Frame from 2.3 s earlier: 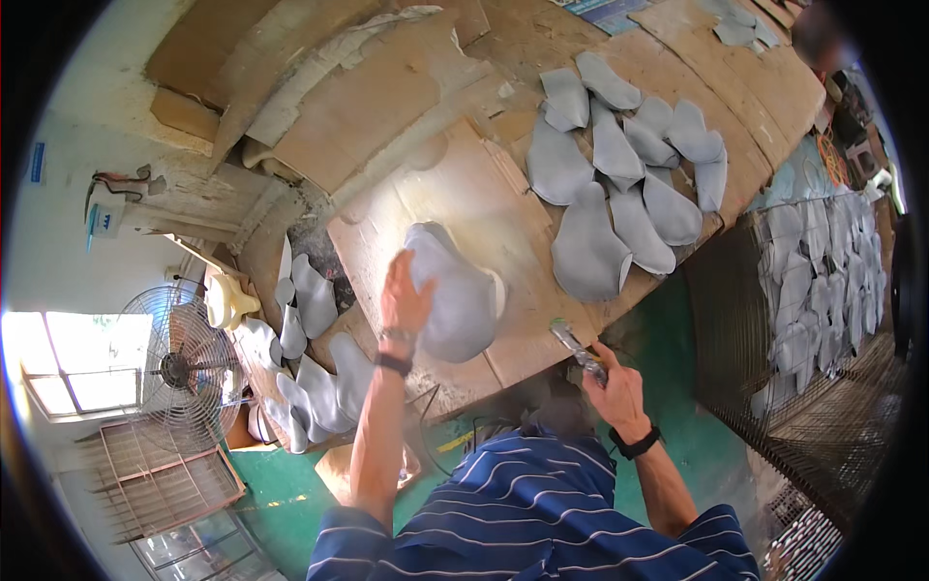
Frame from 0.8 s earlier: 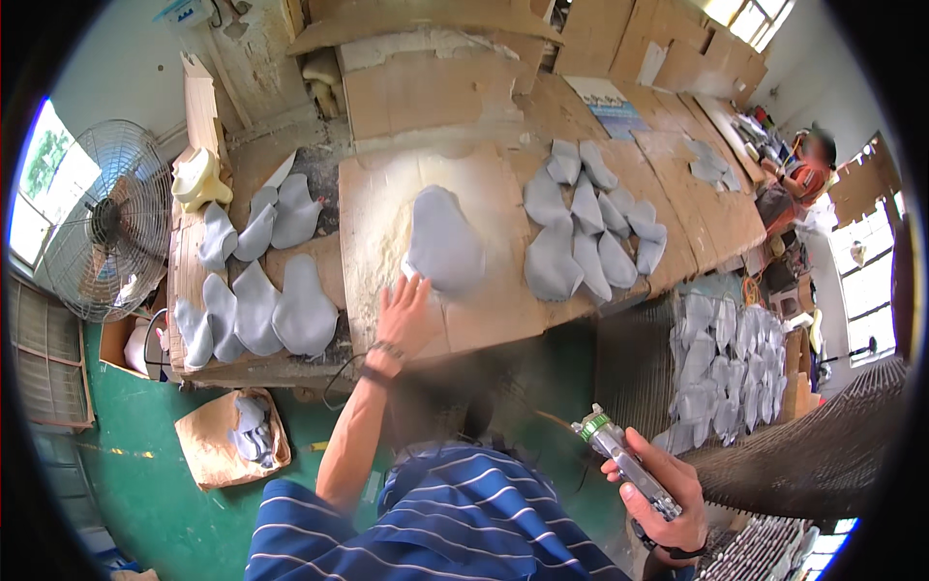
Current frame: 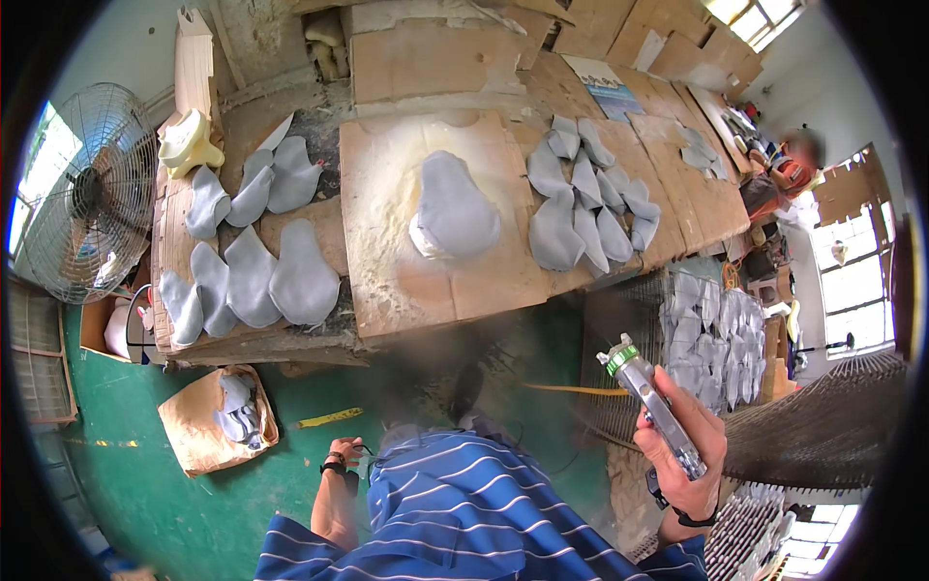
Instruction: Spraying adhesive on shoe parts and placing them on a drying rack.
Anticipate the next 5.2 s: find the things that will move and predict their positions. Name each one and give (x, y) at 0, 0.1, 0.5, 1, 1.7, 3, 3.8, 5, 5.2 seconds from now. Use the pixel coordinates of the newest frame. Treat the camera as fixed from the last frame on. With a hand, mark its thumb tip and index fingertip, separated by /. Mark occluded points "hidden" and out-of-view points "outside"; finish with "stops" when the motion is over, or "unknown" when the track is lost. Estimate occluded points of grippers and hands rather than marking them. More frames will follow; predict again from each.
metal spray gun with green collar: (653, 407) (641, 413) (559, 508) (555, 556) (652, 482) (708, 387) (684, 349) (704, 380) (710, 386)
gray fabric shoe upper: (456, 206) (456, 206) (456, 206) (456, 206) (456, 206) (482, 208) (498, 207) stops
left hand: (360, 438)/(359, 439) (358, 437)/(358, 438) (341, 423)/(340, 425) (341, 438)/(341, 439) (361, 380)/(357, 373) (426, 248)/(423, 225) (349, 337)/(350, 316) (362, 365)/(362, 353) (369, 351)/(368, 340)
right hand: (635, 436)/(659, 372) (622, 443)/(648, 378) (539, 534)/(576, 472) (535, 578)/(572, 530) (646, 502)/(660, 457) (703, 412)/(714, 361) (681, 373)/(689, 316) (699, 405)/(709, 351) (707, 403)/(717, 353)

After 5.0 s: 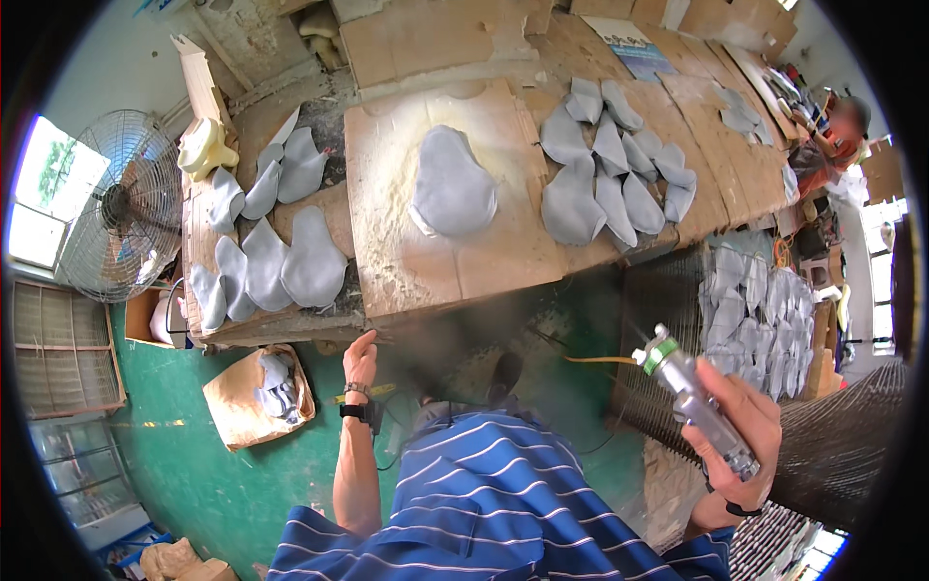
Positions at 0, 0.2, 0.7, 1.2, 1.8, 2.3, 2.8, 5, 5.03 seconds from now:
metal spray gun with green collar: (697, 402) (704, 411) (713, 418) (695, 441) (686, 470) (659, 446) (577, 415) (462, 315) (464, 315)
gray fabric shoe upper: (453, 183) (453, 183) (469, 182) (465, 173) (461, 176) (416, 128) (327, 142) (316, 246) (323, 252)
gray fabric shoe upper: hidden hidden hidden hidden hidden (441, 189) (365, 172) (426, 241) (426, 241)
left hand: (371, 345)/(373, 333) (374, 331)/(375, 320) (433, 220)/(432, 206) (423, 189)/(419, 185) (432, 201)/(428, 194) (390, 133)/(386, 127) (319, 154)/(314, 147) (300, 280)/(300, 268) (307, 288)/(308, 277)
right hand: (687, 434)/(707, 363) (697, 433)/(719, 366) (715, 440)/(726, 384) (687, 467)/(707, 409) (672, 491)/(696, 440) (649, 461)/(662, 417) (571, 438)/(581, 388) (469, 332)/(467, 300) (471, 334)/(469, 301)

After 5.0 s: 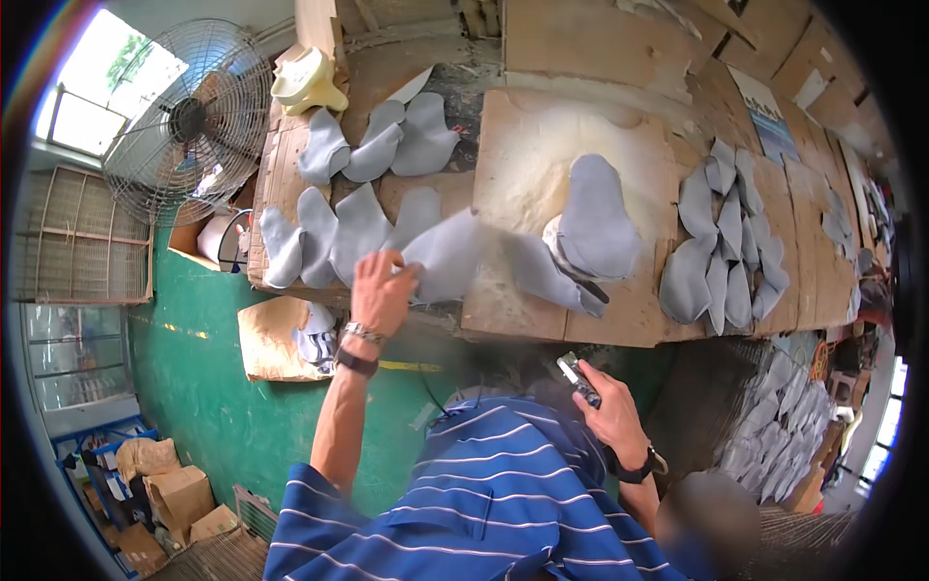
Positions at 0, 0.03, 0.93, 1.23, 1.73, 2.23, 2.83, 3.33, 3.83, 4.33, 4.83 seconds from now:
metal spray gun with green collar: (579, 381) (580, 381) (612, 394) (630, 388) (656, 363) (666, 265) (681, 264) stops
gray fabric shoe upper: (552, 276) (552, 276) (552, 276) (550, 293) (625, 248) (619, 281) (577, 298) (582, 305) (594, 302) (605, 314) (620, 288)
left hand: (411, 284)/(415, 272) (414, 291)/(419, 280) (508, 256)/(521, 237) (503, 272)/(515, 262) (603, 224)/(629, 211) (587, 279)/(612, 267) (573, 317)/(597, 306) (545, 320)/(571, 300) (572, 317)/(596, 294) (539, 298)/(551, 248) (603, 306)/(583, 254)
right hand: (579, 398)/(586, 365) (580, 400)/(587, 367) (600, 411)/(610, 380) (610, 406)/(621, 379) (633, 389)/(644, 362) (637, 294)/(660, 265) (607, 316)/(605, 299) (603, 343)/(596, 330) (594, 339)/(595, 317) (622, 347)/(625, 329) (661, 293)/(659, 268)

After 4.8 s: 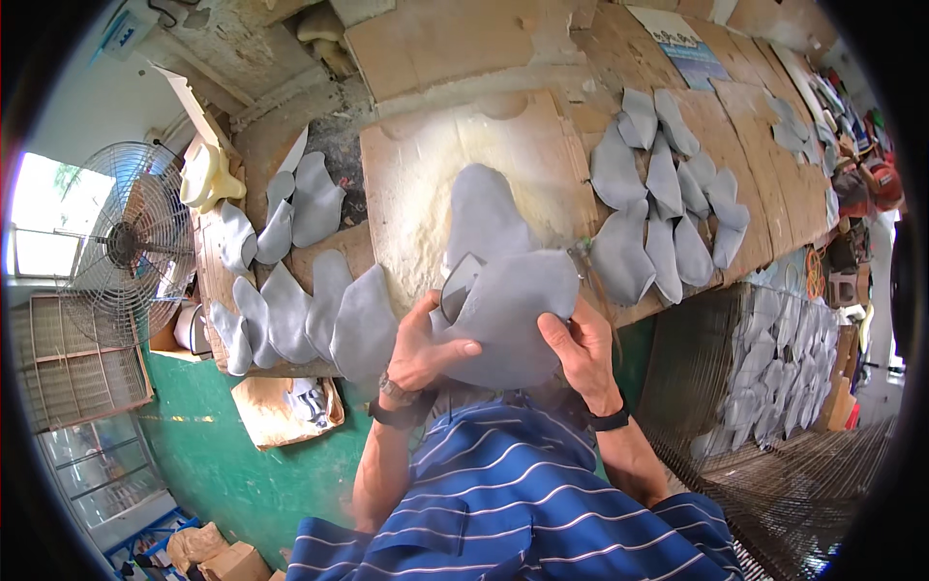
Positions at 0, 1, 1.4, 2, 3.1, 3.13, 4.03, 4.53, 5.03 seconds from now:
gray fabric shoe upper: (508, 317) (502, 342) (491, 346) (502, 351) (493, 276) (492, 277) (498, 261) (496, 255) (493, 248)
left hand: (482, 349)/(458, 293) (479, 362)/(483, 323) (460, 330)/(464, 307) (478, 333)/(476, 313) (431, 282)/(454, 266) (432, 286)/(457, 271) (451, 289)/(458, 284) stops
right hand: (540, 322)/(537, 290) (541, 324)/(533, 314) (550, 305)/(557, 273) (543, 321)/(541, 322) (561, 280)/(539, 268) (558, 287)/(537, 275) (554, 265)/(550, 255) (548, 223)/(550, 219) (486, 190)/(492, 183)

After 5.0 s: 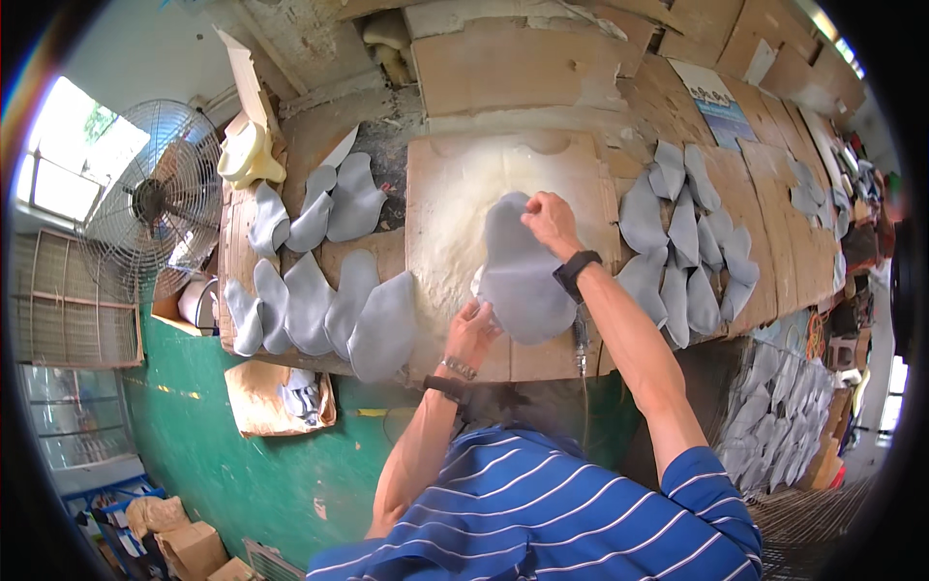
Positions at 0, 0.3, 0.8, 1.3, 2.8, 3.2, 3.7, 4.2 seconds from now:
gray fabric shoe upper: (523, 273) (525, 275) (525, 270) (524, 264) (533, 265) (519, 250) (520, 277) (520, 275)
left hand: (484, 303)/(488, 300) (485, 301)/(490, 302) (483, 300)/(491, 301) (486, 283)/(496, 288) (498, 267)/(512, 265) (476, 265)/(486, 261) (484, 319)/(492, 309) (484, 326)/(469, 283)
right hand: (524, 218)/(530, 212) (539, 222)/(550, 220) (527, 207)/(529, 191) (532, 328)/(528, 290) (578, 289)/(561, 305) (579, 255)/(560, 252) (559, 304)/(557, 299) (561, 300)/(559, 298)

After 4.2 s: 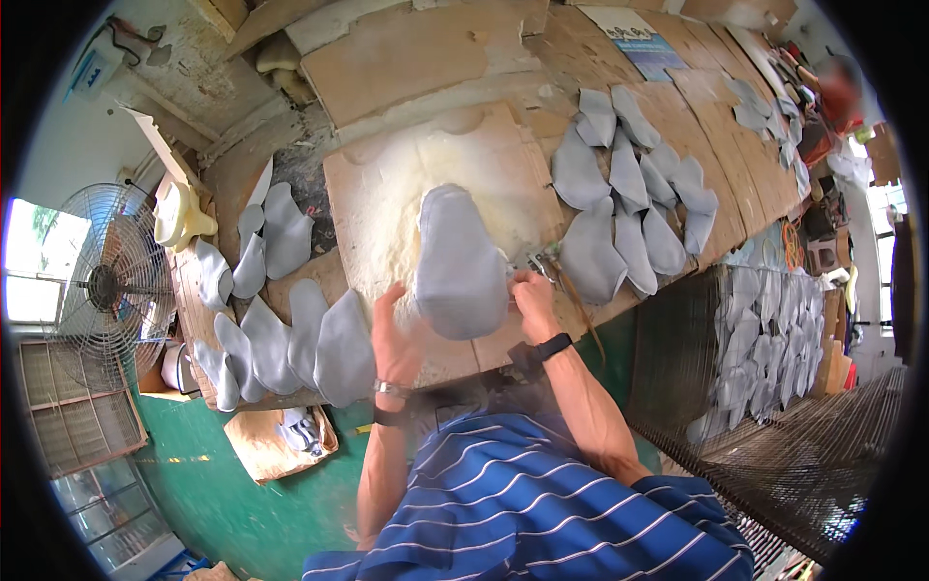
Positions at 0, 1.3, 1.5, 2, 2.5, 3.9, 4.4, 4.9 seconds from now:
left hand: (433, 327)/(407, 289) (514, 328)/(482, 262) (514, 329)/(485, 262) (514, 320)/(488, 259) (513, 321)/(486, 261) unknown
right hand: (508, 280)/(506, 278) (485, 321)/(459, 315) (488, 322)/(455, 318) (491, 322)/(467, 313) (508, 321)/(505, 313) (455, 201)/(450, 187) (450, 195)/(446, 187) (447, 193)/(445, 190)

